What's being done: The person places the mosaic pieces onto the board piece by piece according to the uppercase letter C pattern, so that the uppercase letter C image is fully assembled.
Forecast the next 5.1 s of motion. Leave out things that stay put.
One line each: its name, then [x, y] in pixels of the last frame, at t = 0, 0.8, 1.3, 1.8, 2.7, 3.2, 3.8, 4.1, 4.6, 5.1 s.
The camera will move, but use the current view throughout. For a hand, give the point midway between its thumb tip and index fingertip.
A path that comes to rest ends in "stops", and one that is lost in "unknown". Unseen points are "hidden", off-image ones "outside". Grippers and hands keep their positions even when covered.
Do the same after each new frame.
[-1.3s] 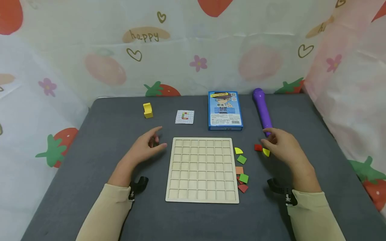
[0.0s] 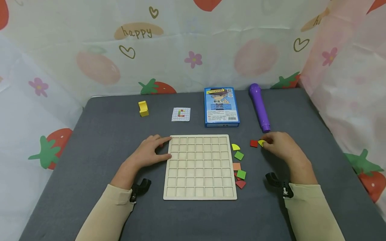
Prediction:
yellow quarter-circle tile: [261, 143] [262, 142] [260, 135] [244, 128] [209, 147] stops
right hand: [255, 141] [253, 140] [251, 135] [235, 129] [204, 146] [203, 150] [208, 143] [219, 136] [235, 136] [247, 142]

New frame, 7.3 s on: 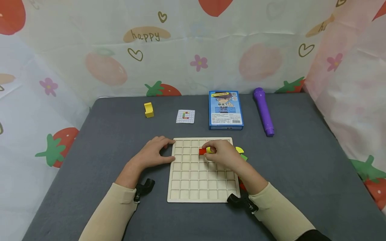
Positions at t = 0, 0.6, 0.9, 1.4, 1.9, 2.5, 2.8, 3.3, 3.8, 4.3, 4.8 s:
yellow quarter-circle tile: [239, 150] [239, 150] [239, 150] [239, 150] [239, 150] [238, 149] [239, 142] [235, 140] [217, 142] [196, 147] [194, 151]
right hand: [201, 150] [200, 149] [201, 148] [210, 140] [231, 142] [232, 148] [232, 144] [228, 141] [212, 142] [192, 147] [191, 149]

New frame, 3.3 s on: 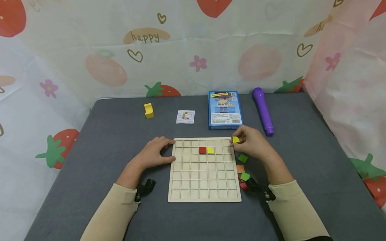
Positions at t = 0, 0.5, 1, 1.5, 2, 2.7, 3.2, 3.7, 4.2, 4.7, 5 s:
yellow quarter-circle tile: [235, 140] [217, 142] [196, 147] [194, 151] stops
green square tile: [243, 158] [243, 158] [243, 158] [243, 158] [243, 158] [243, 158] [243, 158] [242, 156] [234, 141] [211, 146] [198, 156]
right hand: [228, 141] [212, 142] [192, 147] [191, 150] [193, 148] [221, 141] [237, 154] [238, 153] [230, 141] [209, 146] [197, 154]

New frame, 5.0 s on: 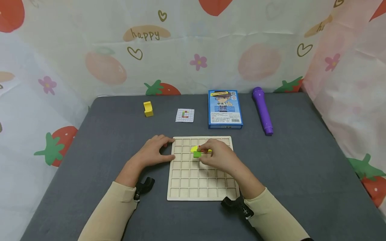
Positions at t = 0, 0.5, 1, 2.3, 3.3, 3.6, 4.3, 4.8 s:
green square tile: [244, 176] [244, 176] [244, 176] [244, 175] [229, 147] [212, 151] [194, 166] [194, 164]
right hand: [197, 153] [193, 156] [192, 154] [237, 172] [223, 147] [208, 151] [191, 164] [193, 161]

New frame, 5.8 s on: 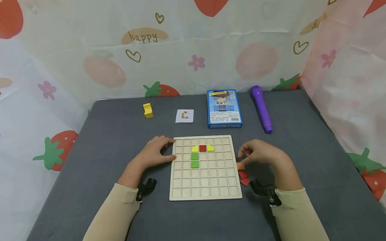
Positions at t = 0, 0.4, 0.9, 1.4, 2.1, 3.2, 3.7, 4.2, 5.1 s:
red quarter-circle tile: [245, 182] [245, 182] [245, 182] [248, 175] [255, 178] [251, 169] [240, 153] [207, 155] [195, 173]
right hand: [235, 159] [238, 172] [242, 179] [242, 177] [250, 174] [246, 168] [236, 153] [206, 156] [194, 171]

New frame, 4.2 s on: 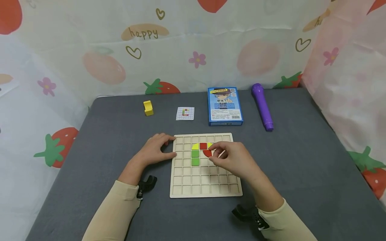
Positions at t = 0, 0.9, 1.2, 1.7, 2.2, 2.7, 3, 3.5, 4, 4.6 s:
red quarter-circle tile: [207, 153] [195, 170] stops
orange square tile: [241, 163] [241, 163] [241, 163] [241, 163] [241, 163] [240, 162] [242, 159] [225, 159] [206, 172] [204, 170]
right hand: [207, 154] [194, 169] [194, 169] [207, 163] [233, 160] [236, 160] [237, 158] [222, 158] [205, 169] [202, 170]

